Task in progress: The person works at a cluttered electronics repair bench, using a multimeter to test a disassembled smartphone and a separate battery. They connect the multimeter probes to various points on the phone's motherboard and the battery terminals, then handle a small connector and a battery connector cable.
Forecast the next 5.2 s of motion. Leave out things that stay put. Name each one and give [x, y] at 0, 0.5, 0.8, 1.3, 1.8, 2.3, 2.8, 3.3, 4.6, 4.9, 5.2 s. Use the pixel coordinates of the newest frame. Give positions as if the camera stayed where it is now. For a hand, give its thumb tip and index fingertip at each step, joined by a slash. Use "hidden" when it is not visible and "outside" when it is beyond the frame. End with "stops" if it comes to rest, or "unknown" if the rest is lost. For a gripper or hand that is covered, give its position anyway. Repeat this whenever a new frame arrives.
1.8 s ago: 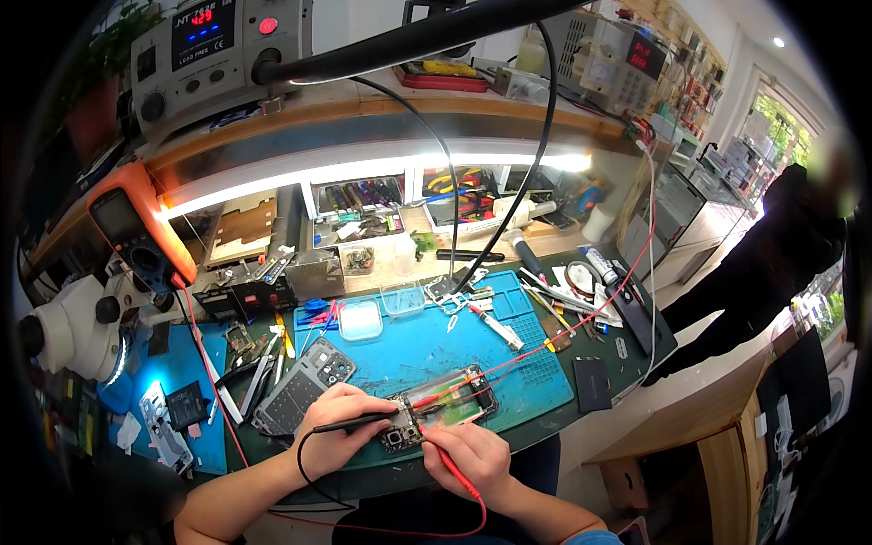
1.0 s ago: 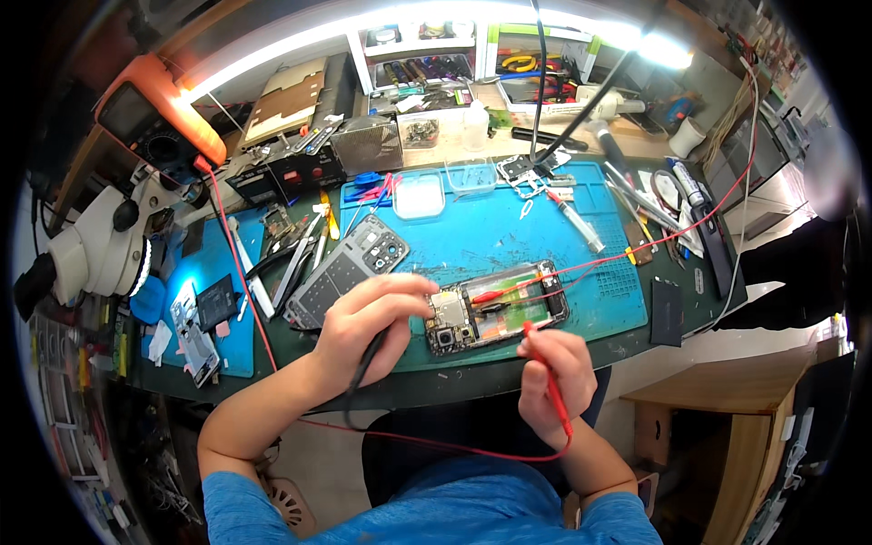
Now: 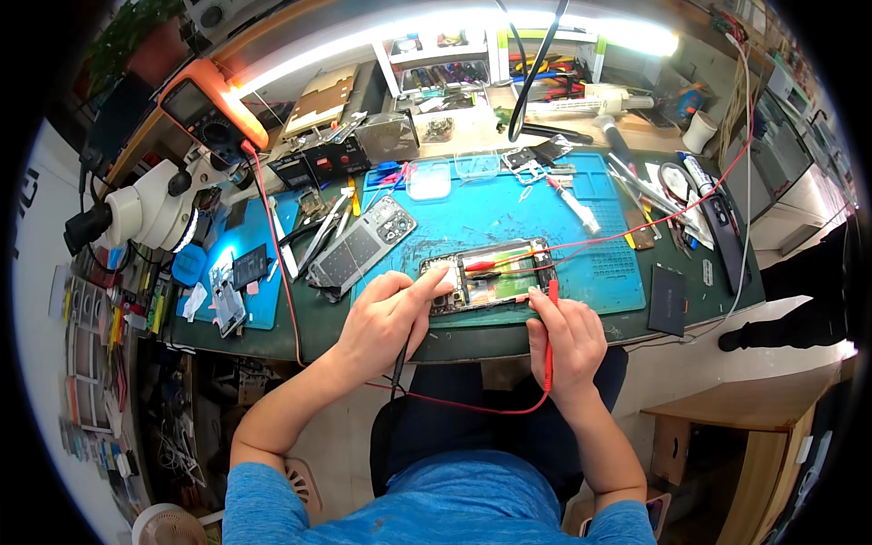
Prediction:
red multimeter probe: [550, 338] [448, 406] [443, 432] [460, 418] stops
opened smartphone with exposed motherboard: [488, 277] [487, 277] [487, 277] [495, 277] [501, 272] [502, 275] [503, 273] [495, 272] [505, 275] [505, 274] [496, 274]
left hand: [425, 314]/[447, 264] [445, 438]/[467, 445] [420, 449]/[439, 444] [472, 317]/[464, 233] [473, 307]/[474, 211] [474, 304]/[484, 216] [474, 304]/[485, 217] [476, 302]/[485, 216] [481, 303]/[494, 217] [482, 302]/[494, 216] [475, 308]/[483, 214]
right hand: [527, 316]/[532, 289] [466, 408]/[440, 383] [522, 356]/[506, 338] [562, 293]/[560, 269] [550, 298]/[550, 269] [552, 297]/[549, 277] [554, 296]/[553, 273] [556, 292]/[554, 273] stops

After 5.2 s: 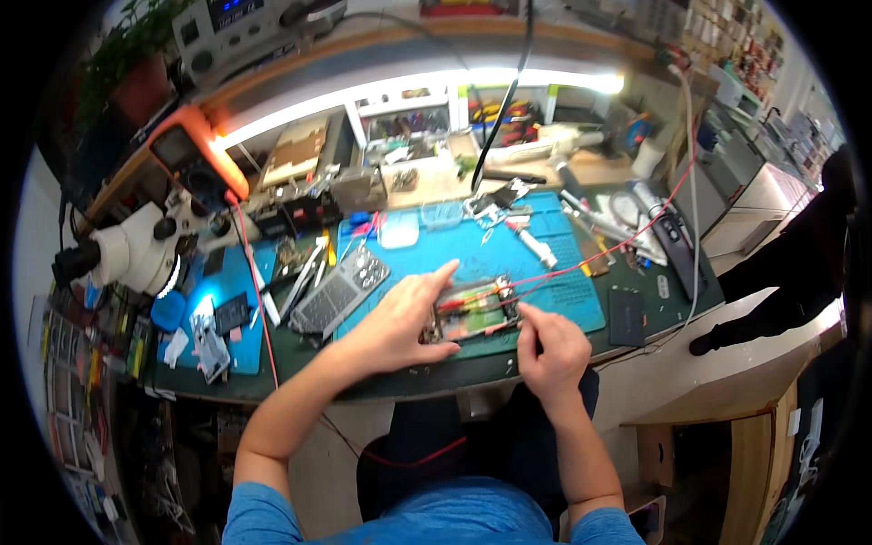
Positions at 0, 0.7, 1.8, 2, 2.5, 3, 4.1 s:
red and black alligator clip power leads: [454, 305] [454, 305] [457, 305] [457, 304] [465, 302] [461, 304] [471, 304]
left hand: [449, 345]/[452, 258] [419, 357]/[428, 297] [412, 309]/[417, 278] [433, 303]/[441, 278] [446, 300]/[452, 270] [444, 300]/[449, 268] [438, 291]/[440, 261]
right hand: [526, 322]/[522, 305] [485, 341]/[482, 328] [478, 319]/[479, 306] [470, 318]/[472, 306] [476, 312]/[480, 303] [476, 306]/[467, 294] [482, 306]/[470, 293]

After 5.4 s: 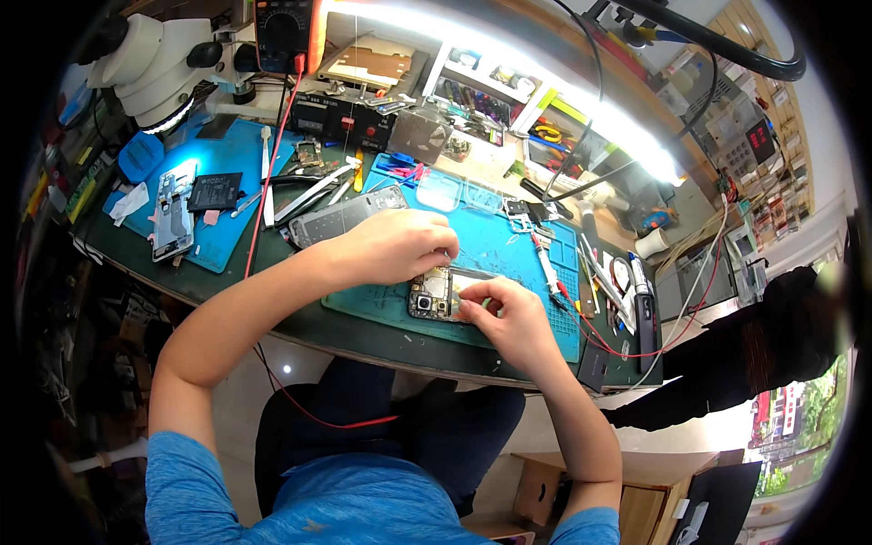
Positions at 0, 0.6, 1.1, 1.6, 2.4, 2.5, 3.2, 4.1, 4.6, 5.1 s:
red multimeter probe: [372, 422] [372, 422] [372, 422] [372, 422] [372, 422] [372, 422] [372, 422] [354, 430] [407, 453] [384, 456]
opened smartphone with exposed motherboard: [461, 298] [461, 298] [471, 301] [470, 302] [473, 301] [473, 301] [443, 264] [435, 259] stops
flat black phone battery: [593, 368] [593, 368] hidden hidden hidden hidden [593, 373] [501, 327] stops
small battery connector cable: [456, 294] [458, 289] [460, 285] [449, 276] [495, 223] [492, 222] [479, 219] stops
left hand: [443, 263]/[446, 257] [437, 270]/[447, 260] [439, 275]/[448, 260] [440, 274]/[453, 252] [440, 277]/[458, 247] [442, 280]/[459, 248] [405, 291]/[436, 228] [340, 446]/[335, 429] [419, 464]/[413, 436] [410, 474]/[424, 453]
right hand: [465, 308]/[467, 300] [458, 302]/[461, 303] [468, 286]/[471, 287] [475, 292]/[464, 279] [525, 238]/[527, 241] [530, 243]/[531, 245] [583, 394]/[611, 365] [403, 455]/[403, 418] [422, 445]/[421, 426] [469, 427]/[484, 395]

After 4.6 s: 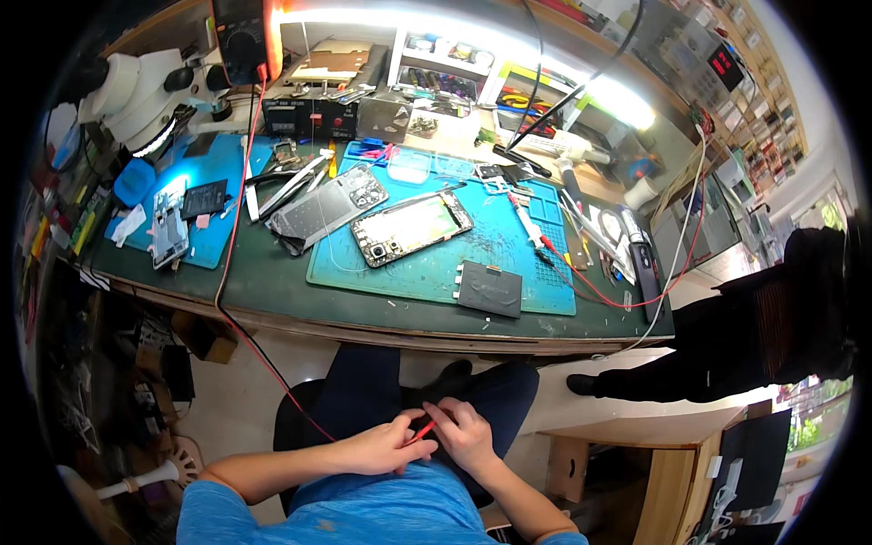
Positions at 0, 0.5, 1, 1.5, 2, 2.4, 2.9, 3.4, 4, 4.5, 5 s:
red multimeter probe: [418, 435] [385, 433] [386, 419] [396, 387] [538, 369] [531, 322] [519, 333] [516, 336] [522, 332] stops
black multimeter probe: hidden [362, 459] [352, 464] [345, 449] [409, 395] [389, 315] [399, 322] [403, 317] [418, 316] [425, 310] [424, 310]
left hand: [428, 442]/[422, 417] [411, 448]/[422, 423] [398, 455]/[403, 418] [400, 423]/[407, 391] [433, 367]/[453, 324] [432, 304]/[441, 286] [432, 319]/[444, 297] [438, 316]/[449, 291] [448, 315]/[457, 292] stops
right hand: [432, 424]/[427, 404] [469, 394]/[478, 358] [505, 310]/[505, 281] [479, 311]/[482, 278] [518, 344]/[521, 326] [499, 299]/[498, 288] [482, 311]/[484, 310] [480, 316]/[483, 311] [490, 313]/[488, 313] stops

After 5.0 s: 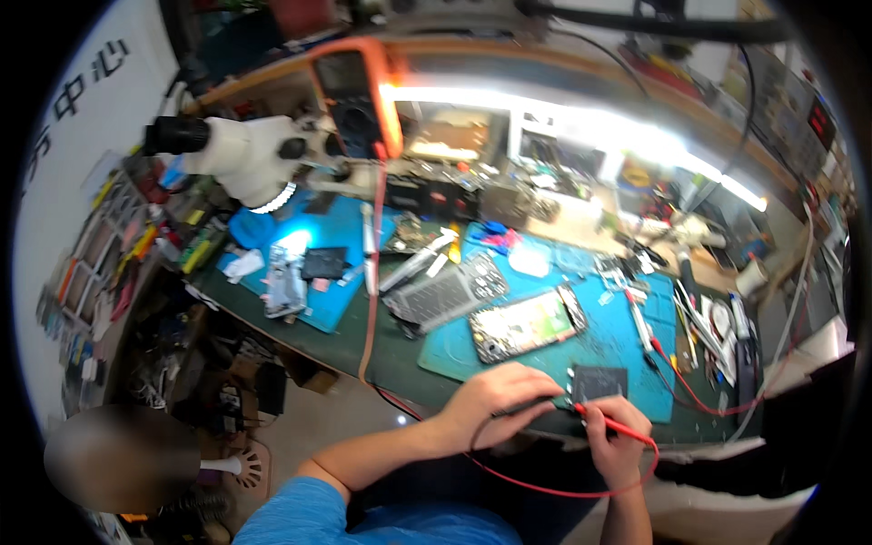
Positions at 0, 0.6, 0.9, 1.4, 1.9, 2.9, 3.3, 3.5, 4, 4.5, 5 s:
red multimeter probe: [616, 426] [615, 394] stops
right hand: [588, 408]/[587, 410] [584, 383]/[584, 377] stops

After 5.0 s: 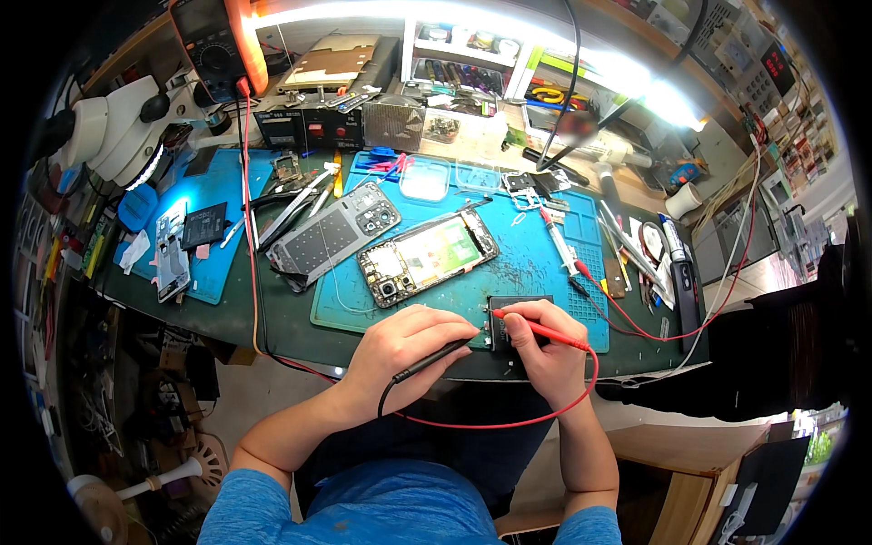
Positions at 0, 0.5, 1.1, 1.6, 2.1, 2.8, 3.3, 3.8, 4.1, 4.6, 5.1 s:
red multimeter probe: [542, 330] [560, 347] [552, 344] [554, 338] [554, 336] [552, 337] [545, 334] stops
right hand: [506, 318]/[506, 312] [522, 326]/[517, 340] [516, 327]/[511, 339] [522, 324]/[517, 337] [522, 321]/[518, 334] [520, 323]/[515, 334] [506, 321]/[509, 313] stops

